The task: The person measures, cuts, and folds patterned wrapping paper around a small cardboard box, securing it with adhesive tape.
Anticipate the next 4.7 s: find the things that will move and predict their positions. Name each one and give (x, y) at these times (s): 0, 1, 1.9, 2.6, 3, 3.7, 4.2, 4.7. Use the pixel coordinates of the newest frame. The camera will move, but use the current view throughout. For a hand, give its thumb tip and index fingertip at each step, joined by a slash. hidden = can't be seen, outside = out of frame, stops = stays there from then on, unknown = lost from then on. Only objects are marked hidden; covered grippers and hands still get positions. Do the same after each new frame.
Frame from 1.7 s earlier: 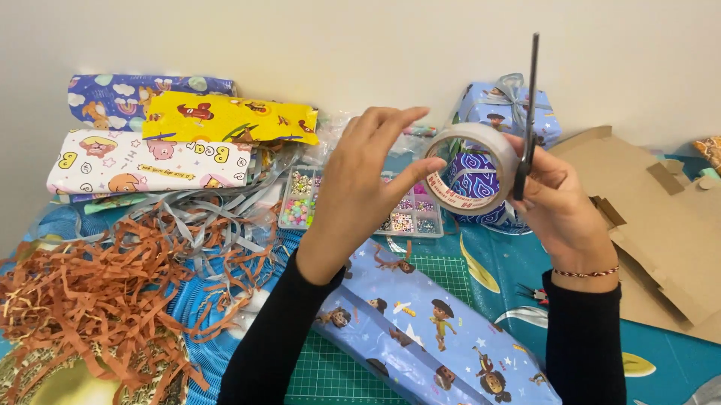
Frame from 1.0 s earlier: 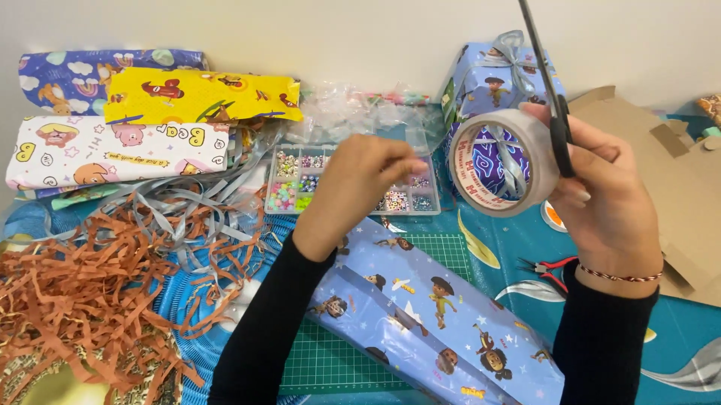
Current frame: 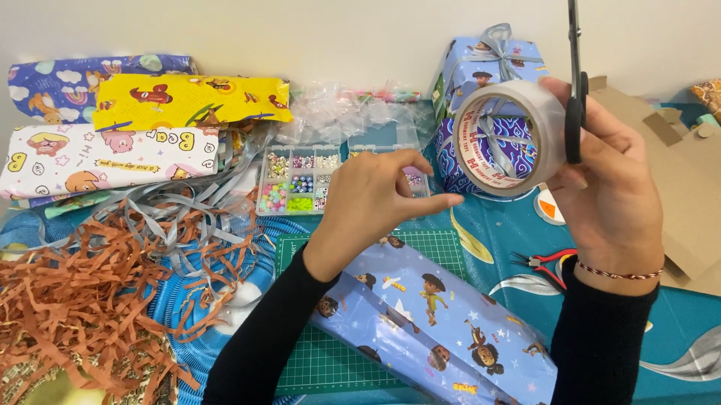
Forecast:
roll of clear adhesive tape: (509, 138) (428, 191) (461, 230) (512, 274) (519, 282) (526, 291) (525, 297) (521, 297)
black-handled scissors: (576, 77) (674, 166) (602, 221) (657, 248) (655, 277) (652, 293) (653, 302) (648, 304)
left hand: (446, 202)/(430, 174) (413, 180)/(409, 163) (443, 246)/(442, 211) (522, 313)/(495, 327) (517, 321)/(470, 320) (520, 335)/(479, 334) (520, 329)/(506, 352) (526, 334)/(465, 329)
right hand: (570, 132)/(546, 87) (689, 144)/(631, 181) (500, 246)/(484, 270) (572, 216)/(541, 267) (589, 245)/(550, 286) (602, 261)/(556, 302) (620, 271)/(566, 318) (609, 276)/(558, 321)

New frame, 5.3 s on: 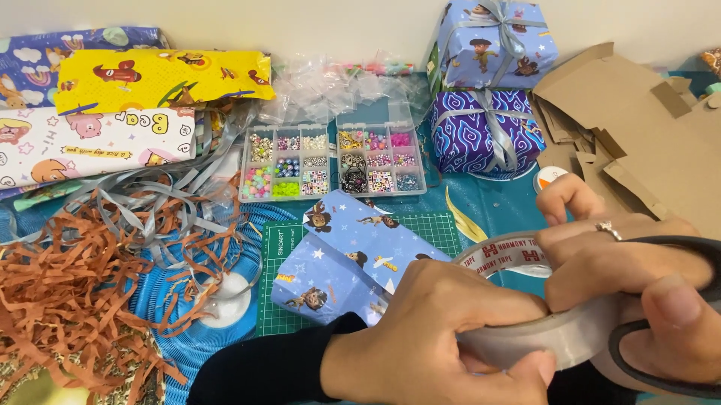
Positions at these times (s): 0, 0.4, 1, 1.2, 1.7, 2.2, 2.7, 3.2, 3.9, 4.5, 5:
roll of clear adhesive tape: (532, 301) (533, 301) (539, 320) (528, 318) (527, 308) (532, 311) (492, 234) (455, 192) (456, 206) (446, 211) (457, 224)
black-handled scissors: (687, 309) (689, 311) (668, 223) (634, 190) (604, 153) (581, 151) (711, 163) (641, 233) (623, 238) (625, 252) (615, 256)
left hand: (539, 362)/(479, 360) (552, 351)/(483, 352) (537, 362)/(528, 299) (536, 340)/(503, 292) (517, 262)/(505, 293) (540, 292)/(508, 309) (430, 197)/(416, 228) (422, 164)/(395, 191) (447, 180)/(425, 200) (469, 253)/(399, 213) (446, 207)/(416, 218)
right hand: (662, 278)/(576, 326) (665, 277)/(569, 327) (583, 222)/(554, 257) (539, 218)/(549, 258) (508, 218)/(537, 260) (501, 218)/(513, 241) (626, 134)/(602, 179) (473, 222)/(570, 231) (524, 208)/(533, 160) (523, 235)/(564, 239) (516, 215)/(535, 234)

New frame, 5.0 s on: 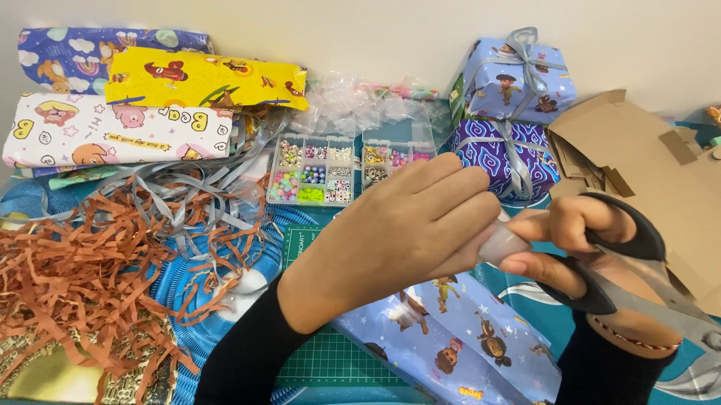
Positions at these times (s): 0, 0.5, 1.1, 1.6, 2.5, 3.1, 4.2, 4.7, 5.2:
roll of clear adhesive tape: (493, 236) (496, 246) (419, 215) (399, 207) (414, 246) (410, 255) (417, 241) (452, 198) (471, 235)
black-handled scissors: (636, 279) (677, 301) (594, 245) (636, 205) (507, 223) (504, 226) (516, 217) (514, 223) (525, 197)
left hand: (496, 216)/(467, 224) (462, 197)/(447, 221) (430, 163)/(421, 169) (403, 159)/(391, 165) (450, 190)/(431, 199) (460, 208)/(437, 211) (466, 194)/(447, 199) (470, 183)/(449, 184) (476, 174)/(423, 195)
right hand: (544, 236)/(561, 254) (546, 289)/(623, 270) (485, 245)/(520, 233) (534, 224)/(571, 213) (513, 257)/(547, 236) (539, 245)/(546, 237) (536, 237)/(585, 230) (528, 242)/(575, 237) (532, 205)/(537, 197)

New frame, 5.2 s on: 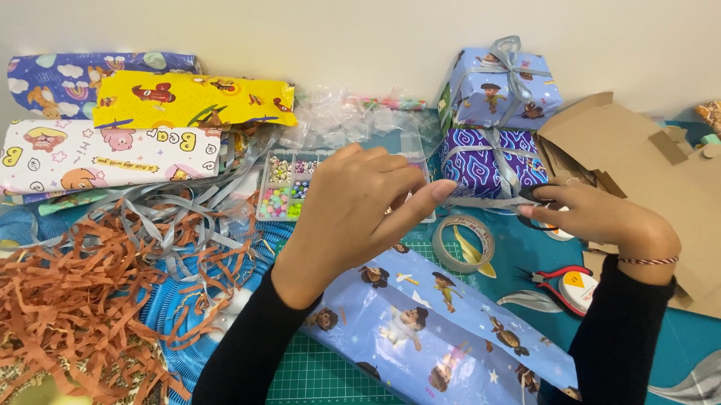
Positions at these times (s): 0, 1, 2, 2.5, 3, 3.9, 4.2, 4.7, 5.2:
black-handled scissors: (513, 205) hidden (491, 256) stops
box in light blue cartoon wrapping paper: (434, 326) (434, 326) (434, 326) (414, 326) (411, 341) (404, 346) (404, 344) (401, 343) (406, 347)
left hand: (448, 191)/(400, 212) (439, 367)/(413, 259) (424, 375)/(465, 204) (375, 398)/(402, 299) (373, 374)/(385, 340) (397, 393)/(410, 368) (396, 393)/(409, 373) (396, 403)/(409, 374) (389, 392)/(409, 375)
right hand: (520, 212)/(526, 204) (429, 301)/(423, 320) (577, 243)/(564, 260) outside/(432, 376) (410, 403)/(416, 356) outside/(426, 387) (430, 402)/outside outside (432, 403)/(437, 402)

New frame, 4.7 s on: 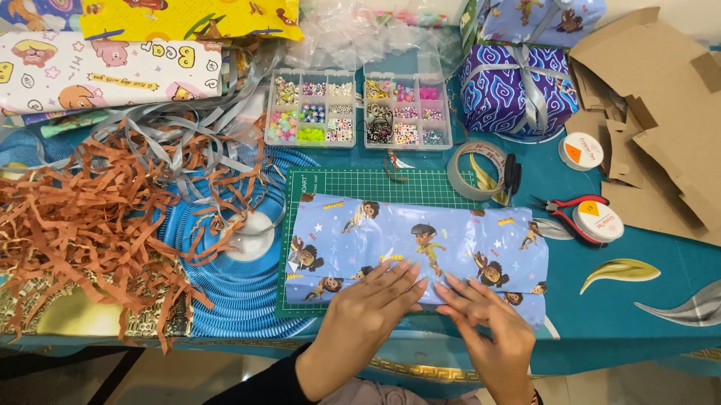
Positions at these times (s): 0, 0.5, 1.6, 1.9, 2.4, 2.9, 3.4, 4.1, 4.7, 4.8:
small piece of clear tape: hidden hidden (436, 312) (422, 288) (423, 286) (422, 285) (425, 287) (428, 284) stops
left hand: (410, 309)/(424, 282) (404, 298)/(424, 283) (407, 295)/(411, 274) (408, 296)/(408, 271) (394, 289)/(415, 271) (397, 293)/(414, 269) (401, 298)/(414, 270) (406, 291)/(415, 260) (403, 290)/(414, 262) (408, 297)/(416, 262)
right hand: (441, 312)/(461, 322) (444, 309)/(449, 307) (452, 322)/(439, 308) (446, 309)/(426, 284) (453, 300)/(427, 282) (461, 308)/(426, 282) (474, 315)/(433, 298) (457, 316)/(446, 274) (444, 325)/(440, 277) (438, 325)/(430, 281)

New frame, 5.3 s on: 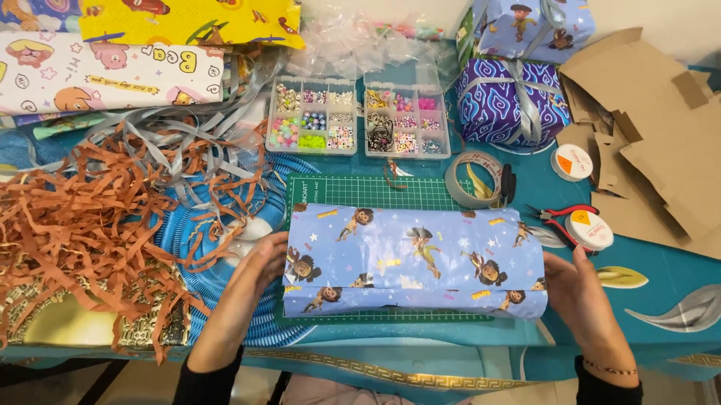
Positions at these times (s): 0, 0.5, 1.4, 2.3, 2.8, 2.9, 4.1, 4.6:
left hand: (266, 244)/(287, 235) (310, 239)/(326, 239) (308, 269)/(299, 272) (312, 270)/(308, 271) (309, 268)/(302, 271) (310, 268)/(300, 272) (288, 274)/(287, 274) (296, 250)/(295, 261)
right hand: (575, 247)/(524, 256) (524, 244)/(501, 238) (509, 294)/(502, 250) (508, 292)/(501, 272) (499, 301)/(491, 285) (498, 302)/(490, 286) (552, 243)/(514, 246) (514, 268)/(500, 267)

